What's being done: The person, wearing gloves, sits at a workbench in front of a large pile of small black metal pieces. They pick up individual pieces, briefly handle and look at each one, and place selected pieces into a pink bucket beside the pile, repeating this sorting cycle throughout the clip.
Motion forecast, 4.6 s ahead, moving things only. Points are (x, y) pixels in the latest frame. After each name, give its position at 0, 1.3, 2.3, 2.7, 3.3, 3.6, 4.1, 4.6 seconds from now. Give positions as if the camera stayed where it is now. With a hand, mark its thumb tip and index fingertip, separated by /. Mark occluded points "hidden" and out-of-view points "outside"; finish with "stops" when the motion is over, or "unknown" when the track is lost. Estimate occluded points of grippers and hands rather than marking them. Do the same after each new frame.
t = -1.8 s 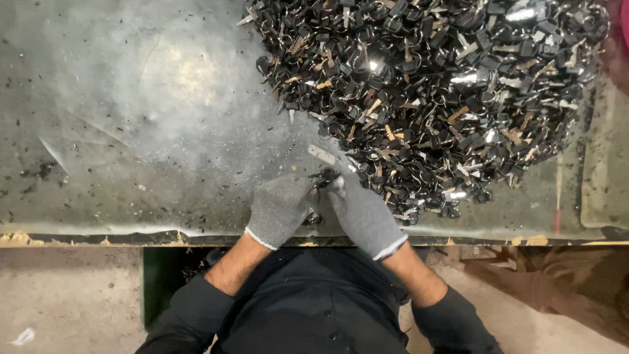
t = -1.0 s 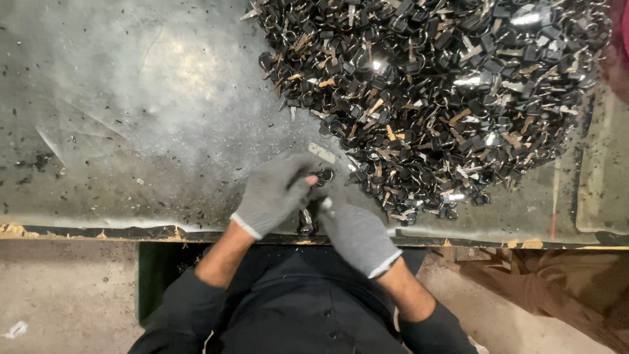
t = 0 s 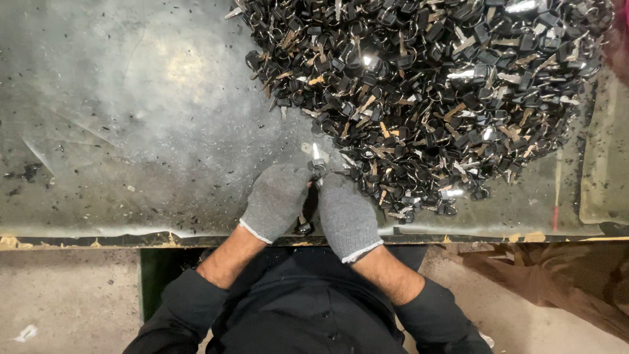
black-headed keys on a ring: (305, 226) (305, 226) (322, 192) (322, 177) (320, 170) stops
small metal trimming blade: (320, 182) (325, 187) (321, 226) (325, 188) (327, 187) (327, 187) (327, 181) (324, 177)
left hand: (306, 186)/(306, 179) (307, 186)/(300, 182) (314, 204)/(321, 179) (305, 192)/(316, 169) (307, 189)/(311, 178) (307, 186)/(310, 168) (308, 189)/(307, 184) (308, 186)/(306, 177)
right hand: (330, 186)/(336, 177) (329, 196)/(340, 169) (324, 243)/(333, 230) (322, 198)/(334, 181) (338, 188)/(343, 181) (326, 199)/(331, 182) (324, 196)/(334, 173) (326, 189)/(336, 170)

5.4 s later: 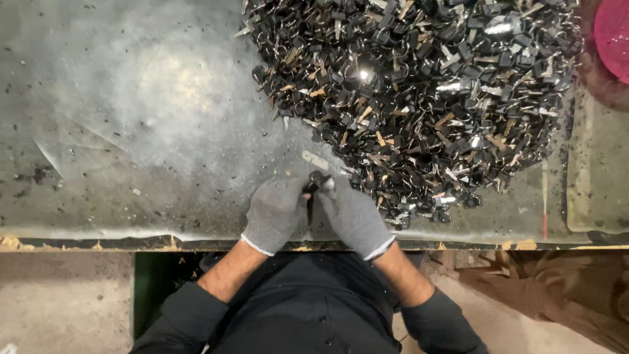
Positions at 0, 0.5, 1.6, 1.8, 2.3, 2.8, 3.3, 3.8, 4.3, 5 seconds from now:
small metal trimming blade: (329, 184) (316, 203) (315, 212) (334, 200) (319, 190) (322, 190) (322, 192) (324, 197) (317, 201) (318, 195)
left hand: (304, 195)/(303, 181) (305, 206)/(304, 205) (312, 194)/(325, 171) (306, 191)/(303, 174) (305, 197)/(306, 183) (305, 197)/(307, 180) (307, 198)/(304, 191) (309, 201)/(300, 200) (305, 206)/(300, 203) (335, 147)/(325, 133)
right hand: (325, 200)/(341, 188) (327, 208)/(336, 201) (320, 222)/(324, 219) (332, 213)/(335, 202) (327, 191)/(338, 189) (326, 204)/(325, 191) (326, 201)/(339, 171) (326, 208)/(333, 189) (330, 203)/(337, 198) (322, 208)/(335, 183)

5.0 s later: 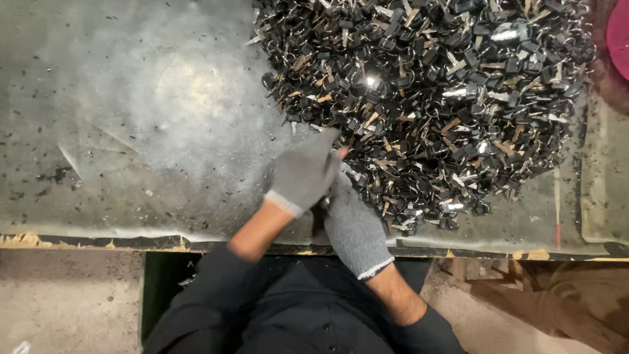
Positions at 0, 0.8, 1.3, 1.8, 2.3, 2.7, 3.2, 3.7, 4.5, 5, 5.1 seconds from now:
small metal trimming blade: (325, 201) (330, 208) (325, 202) (327, 199) (329, 196) (327, 212) (332, 201) (341, 202) (324, 197) stops
left hand: (342, 152)/(332, 139) (313, 200)/(309, 177) (312, 204)/(312, 196) (316, 205)/(321, 192) (311, 203)/(317, 187) (314, 207)/(309, 203) (309, 206)/(305, 197) (320, 198)/(319, 191) (311, 202)/(314, 188) stops
right hand: (329, 213)/(342, 188) (325, 214)/(338, 205) (335, 208)/(338, 199) (334, 209)/(339, 195) (319, 208)/(328, 188) (335, 215)/(342, 199) (332, 212)/(342, 196) (336, 210)/(348, 189) (333, 203)/(334, 192) (328, 205)/(336, 188) (334, 204)/(342, 204)

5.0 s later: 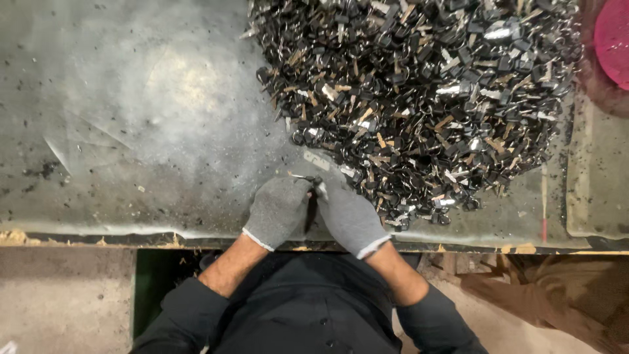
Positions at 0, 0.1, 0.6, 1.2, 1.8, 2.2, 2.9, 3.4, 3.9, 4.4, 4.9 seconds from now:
black-headed keys on a ring: (313, 182) (316, 184) (319, 179) (315, 189) (278, 210) hidden hidden hidden hidden hidden hidden
small metal trimming blade: (322, 189) (322, 193) (314, 198) (317, 202) (335, 211) (346, 238) hidden hidden hidden hidden hidden
left hand: (307, 197)/(310, 185) (309, 196)/(311, 184) (299, 199)/(311, 183) (303, 203)/(303, 198) (269, 235)/(258, 233) (277, 215)/(258, 220) (270, 228)/(253, 231) (343, 217)/(339, 191) (319, 174)/(301, 139) (318, 172)/(314, 142) (301, 198)/(302, 177)
right hand: (322, 201)/(330, 184) (328, 200)/(336, 199) (326, 211)/(331, 205) (330, 206)/(334, 200) (333, 220)/(340, 196) (344, 245)/(348, 230) (335, 251)/(348, 251) (425, 134)/(429, 99) (343, 162)/(338, 133) (390, 160)/(399, 136) (469, 166)/(503, 135)

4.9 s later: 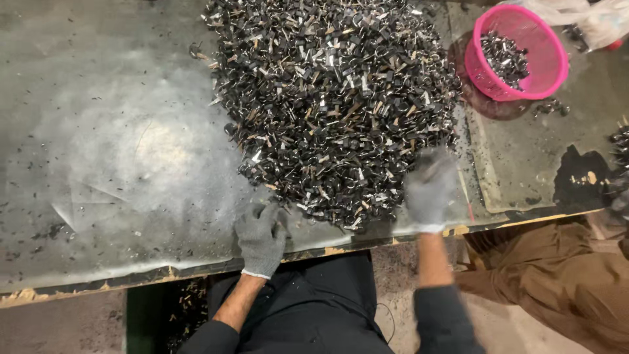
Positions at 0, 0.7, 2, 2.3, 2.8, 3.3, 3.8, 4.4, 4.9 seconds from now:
black-headed keys on a ring: hidden hidden (269, 212) (277, 210) (276, 225) (285, 228) stops
small metal trimming blade: hidden hidden (312, 239) (302, 217) (304, 232) (298, 229) (288, 231) stops
left hand: (277, 225)/(275, 206) (277, 216)/(277, 205) (258, 218)/(252, 201) (263, 207)/(266, 200) (263, 229)/(269, 220) (282, 246)/(278, 240) (276, 236)/(275, 229) (277, 236)/(272, 219) (279, 240)/(275, 236)
right hand: (402, 173)/(419, 145) (321, 155)/(310, 143) (306, 242)/(300, 229) (297, 219)/(299, 211) (292, 234)/(290, 216) (298, 243)/(296, 216) (285, 238)/(288, 215) (294, 242)/(292, 215) (296, 247)/(292, 220)

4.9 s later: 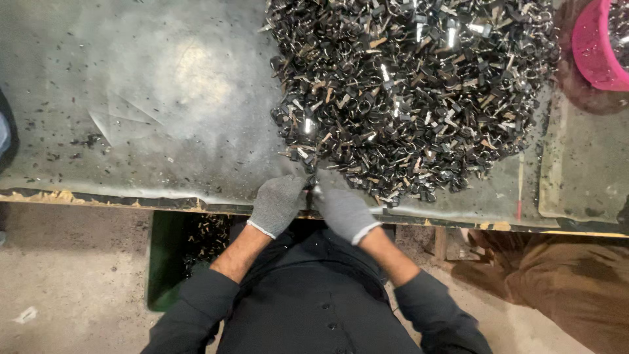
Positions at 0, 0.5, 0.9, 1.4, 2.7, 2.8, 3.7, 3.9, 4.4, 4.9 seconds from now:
left hand: (304, 193)/(301, 188) (300, 190)/(303, 174) (299, 192)/(296, 171) (301, 198)/(295, 197) (301, 190)/(297, 178) (301, 190)/(300, 181) (299, 184)/(305, 178) (302, 186)/(304, 181) (297, 186)/(309, 171) (305, 194)/(301, 194)
right hand: (321, 204)/(321, 176) (320, 197)/(322, 173) (316, 190)/(320, 181) (329, 206)/(329, 184) (320, 199)/(325, 177) (311, 194)/(319, 167) (325, 194)/(328, 184) (318, 188)/(322, 166) (317, 194)/(319, 186) (321, 204)/(322, 190)

